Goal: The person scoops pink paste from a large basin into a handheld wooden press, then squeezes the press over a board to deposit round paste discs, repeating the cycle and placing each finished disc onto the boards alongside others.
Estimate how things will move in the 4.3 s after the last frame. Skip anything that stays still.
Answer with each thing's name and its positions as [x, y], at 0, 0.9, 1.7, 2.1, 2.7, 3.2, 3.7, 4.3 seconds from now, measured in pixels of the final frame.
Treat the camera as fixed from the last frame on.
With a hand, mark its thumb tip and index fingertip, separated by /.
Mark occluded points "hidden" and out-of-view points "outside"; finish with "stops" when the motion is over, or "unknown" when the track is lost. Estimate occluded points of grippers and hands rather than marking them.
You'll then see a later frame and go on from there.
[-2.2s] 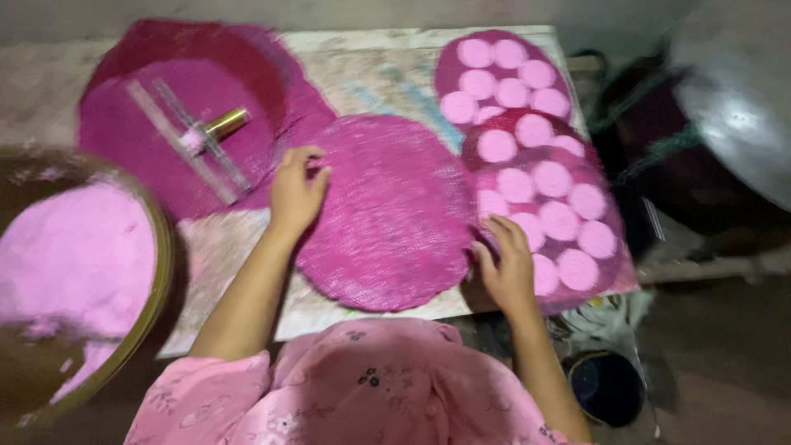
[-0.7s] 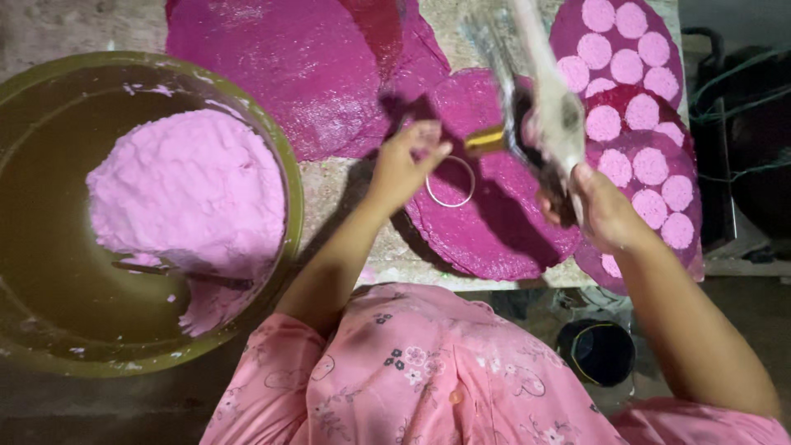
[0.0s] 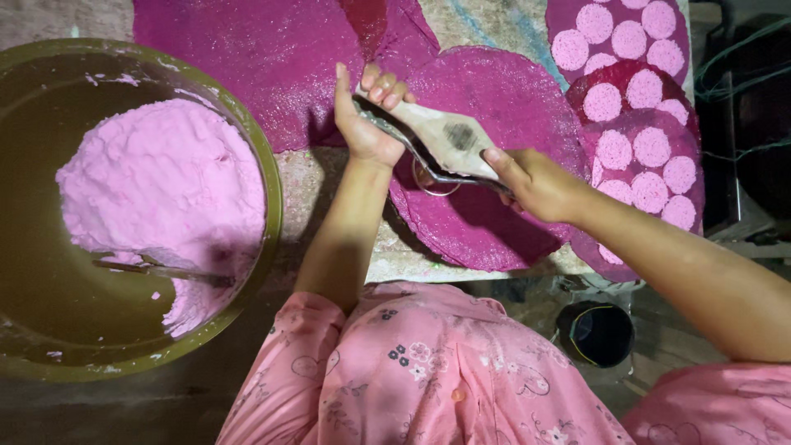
press body with brass barrel: [433, 166] [445, 168] [447, 294] [152, 264] [159, 262] [149, 252] [41, 268] [19, 299]
wooden press handle with white plunger: [452, 140] [463, 148] [498, 329] [333, 373] [221, 206] [205, 200] [52, 179] outside
flat metal spatula: [167, 272] [167, 272] [167, 272] [167, 272] [167, 272] [167, 272] [167, 272] [122, 266]
left hand: [334, 55]/[366, 83] [365, 65]/[385, 90] [436, 304]/[457, 267] [162, 291]/[181, 256] [175, 306]/[185, 293] [171, 291]/[173, 274] [91, 276]/[84, 267] [57, 282]/[31, 269]
right hand: [492, 152]/[500, 190] [500, 157]/[504, 182] [536, 329]/[528, 268] [368, 361]/[377, 321] [175, 320]/[125, 315] [135, 315]/[112, 328] [306, 214]/[281, 181] [195, 255]/[188, 239]

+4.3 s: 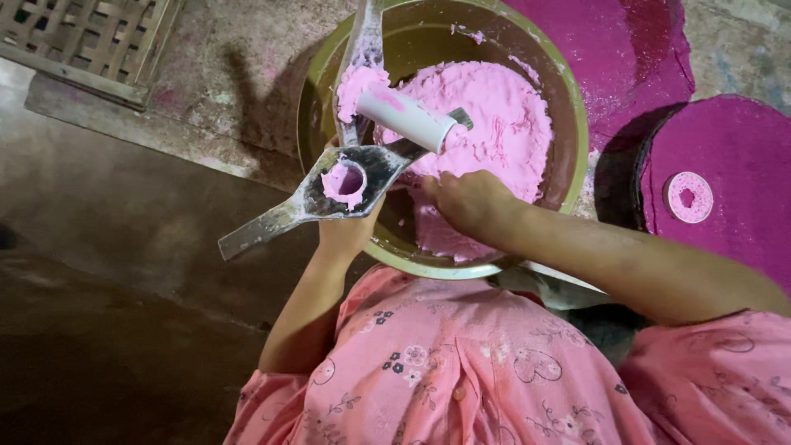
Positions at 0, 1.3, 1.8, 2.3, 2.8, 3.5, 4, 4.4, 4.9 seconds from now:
press body with brass barrel: [346, 183] [393, 168] [360, 127] [394, 113] [413, 163] [405, 159] [392, 155] [395, 163] [387, 124]
wooden press handle with white plunger: [371, 99] [465, 102] [414, 43] outside [486, 79] [478, 98] [476, 93] [481, 98] [444, 29]
flat metal spatula: [414, 185] [531, 174] [490, 132] [499, 127] [512, 153] [578, 191] [626, 171] [634, 182] [458, 96]
left hand: [387, 180]/[380, 162] [440, 172]/[424, 135] [406, 134]/[391, 109] [421, 110]/[391, 57] [430, 141]/[415, 74] [424, 168]/[428, 98] [425, 181]/[424, 108] [417, 171]/[421, 102] [410, 120]/[394, 79]
right hand: [447, 199]/[441, 184] [578, 188]/[545, 158] [550, 175]/[533, 138] [507, 174]/[497, 138] [544, 163]/[524, 149] [486, 188]/[477, 171] [508, 187]/[485, 161] [513, 187]/[498, 165] [480, 160]/[459, 104]

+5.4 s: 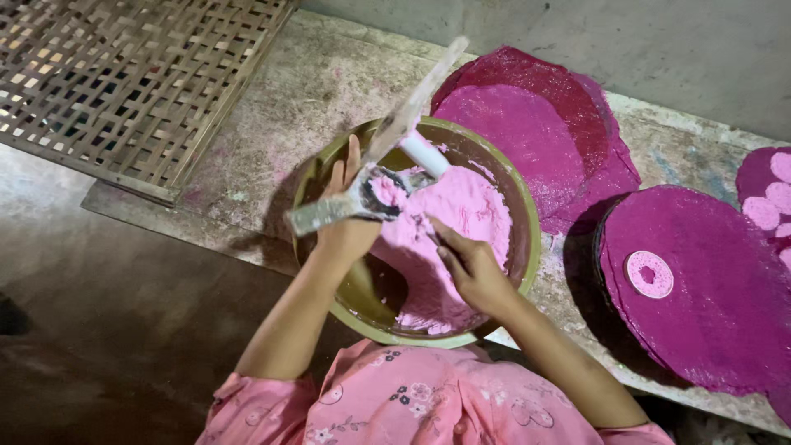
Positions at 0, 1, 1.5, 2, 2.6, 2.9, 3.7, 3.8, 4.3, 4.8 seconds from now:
press body with brass barrel: [374, 195] [661, 313] [758, 272] [702, 265] [689, 252] [676, 254] outside outside outside outside
wooden press handle with white plunger: [405, 129] outside outside [751, 248] [737, 243] [730, 255] outside outside outside outside
small white ring mold: [649, 274] [649, 274] [649, 274] [649, 274] [649, 274] [649, 274] [643, 271] [652, 255] [637, 241] [623, 264]
flat metal spatula: [430, 232] [429, 278] stops
round magenta mat on turntable: [695, 289] [695, 289] [695, 289] [695, 289] [695, 289] [695, 289] [695, 289] [695, 289] [712, 282] [709, 268]
left hand: [386, 201]/[373, 151] [687, 324]/[677, 307] [770, 295]/[779, 245] [658, 179]/[687, 169] [659, 155]/[702, 158] [628, 224]/[621, 218] [639, 299]/[635, 226] [647, 284]/[642, 210] [602, 252]/[606, 218] [622, 293]/[627, 280]
right hand: [443, 250]/[433, 217] outside outside/[765, 309] outside/[734, 309] [768, 283]/[723, 310] [780, 297]/[717, 311] outside/[784, 351] outside/[789, 360] outside/[790, 366] outside/[768, 342]

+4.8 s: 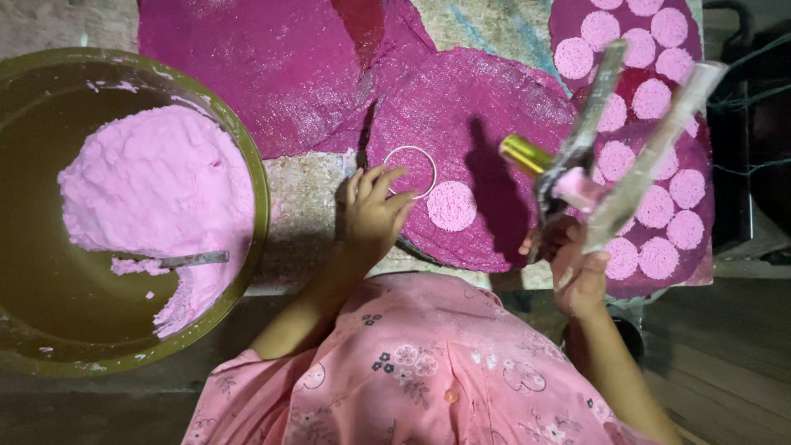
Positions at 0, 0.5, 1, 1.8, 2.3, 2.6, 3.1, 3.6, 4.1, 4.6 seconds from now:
press body with brass barrel: [559, 176] [444, 184] [412, 171] [419, 156] [404, 140] [445, 134] [538, 154] [551, 164] [556, 160] [559, 151]
wooden press handle with white plunger: [618, 204] [482, 148] [439, 144] [439, 128] [428, 122] [492, 141] [579, 163] [593, 172] [597, 167] [597, 161]
small white ring mold: [409, 173] [407, 175] [407, 175] [407, 175] [407, 175] [407, 175] [410, 172] [410, 173] [410, 173] [422, 120]
left hand: [412, 205]/[416, 190] [334, 74]/[382, 70] [315, 83]/[335, 88] [318, 61]/[339, 74] [307, 40]/[340, 49] [385, 153]/[396, 134] [403, 206]/[412, 199] [407, 191]/[410, 189] [407, 205]/[406, 132] [431, 143]/[423, 70]
right hand: [606, 258]/[548, 219] [522, 170]/[501, 210] [472, 159]/[494, 204] [468, 148]/[492, 183] [461, 149]/[460, 146] [507, 191]/[491, 183] [584, 219]/[539, 182] [591, 232]/[547, 214] [596, 225]/[550, 211] [600, 213]/[552, 189]

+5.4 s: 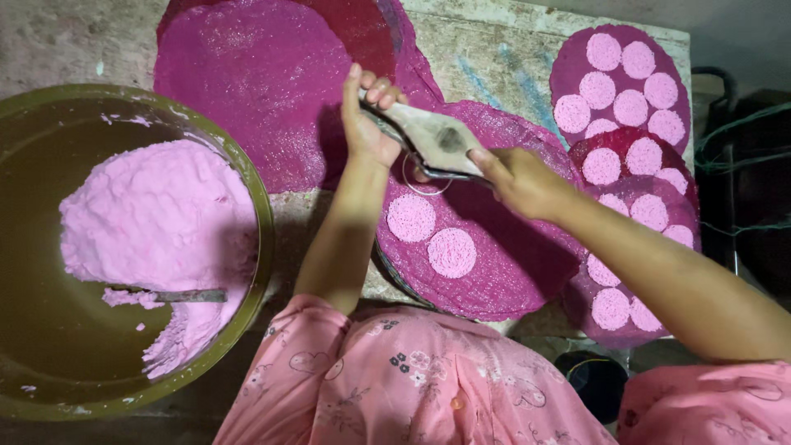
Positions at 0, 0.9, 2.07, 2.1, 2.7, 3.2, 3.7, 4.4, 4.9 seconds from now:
press body with brass barrel: [428, 161] [447, 162] [49, 327] outside [28, 292] [32, 303] [30, 302] [86, 299] [74, 296]
wooden press handle with white plunger: [445, 140] [457, 146] [241, 412] [237, 391] [11, 202] [4, 212] [4, 211] [135, 217] [114, 214]
flat metal spatula: [177, 295] [177, 295] hidden hidden [182, 274] [219, 274] [224, 347] [228, 260] [219, 269]
left hand: [347, 53]/[363, 78] [373, 63]/[378, 89] [61, 371]/[105, 342] [48, 366]/[95, 338] [76, 293]/[74, 284] [77, 299]/[58, 283] [68, 293]/[42, 282] [127, 290]/[103, 252] [108, 295]/[61, 250]
right hand: [477, 152]/[494, 189] [487, 156]/[498, 174] [274, 412]/[294, 360] [267, 374]/[282, 330] [210, 280]/[212, 271] [252, 288]/[233, 268] [240, 372]/[224, 353] [144, 312]/[134, 293] [135, 311]/[122, 293]

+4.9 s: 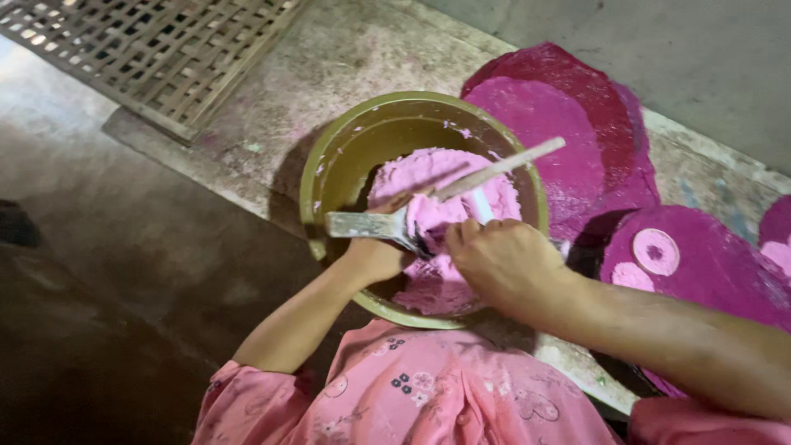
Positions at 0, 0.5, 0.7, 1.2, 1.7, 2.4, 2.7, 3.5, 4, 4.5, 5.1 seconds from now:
press body with brass barrel: [408, 226] [393, 217] [365, 195] [398, 188] [403, 226] [393, 214] [399, 226] [388, 178] [402, 187] [591, 284] [778, 260]
wooden press handle with white plunger: [476, 183] [455, 163] [407, 113] [418, 95] [470, 164] [461, 176] [464, 192] [406, 90] [465, 114] [780, 340] outside
flat metal spatula: [559, 247] [445, 225] [446, 174] [460, 193] [475, 230] [488, 201] [548, 234] [434, 187] hidden hidden [563, 268]
left hand: [422, 236]/[429, 192] [414, 214]/[411, 175] [391, 185]/[379, 164] [404, 189]/[394, 134] [411, 196]/[410, 152] [418, 233]/[417, 203] [410, 235]/[414, 196] [396, 179]/[379, 136] [420, 218]/[425, 208] [616, 317]/[619, 287] outside
right hand: [481, 252]/[472, 236] [495, 248]/[480, 223] [499, 220]/[486, 187] [475, 229]/[464, 200] [489, 235]/[470, 229] [515, 217]/[495, 203] [473, 244]/[462, 224] [457, 220]/[444, 191] [499, 233]/[497, 179] [751, 350]/outside outside/[781, 316]

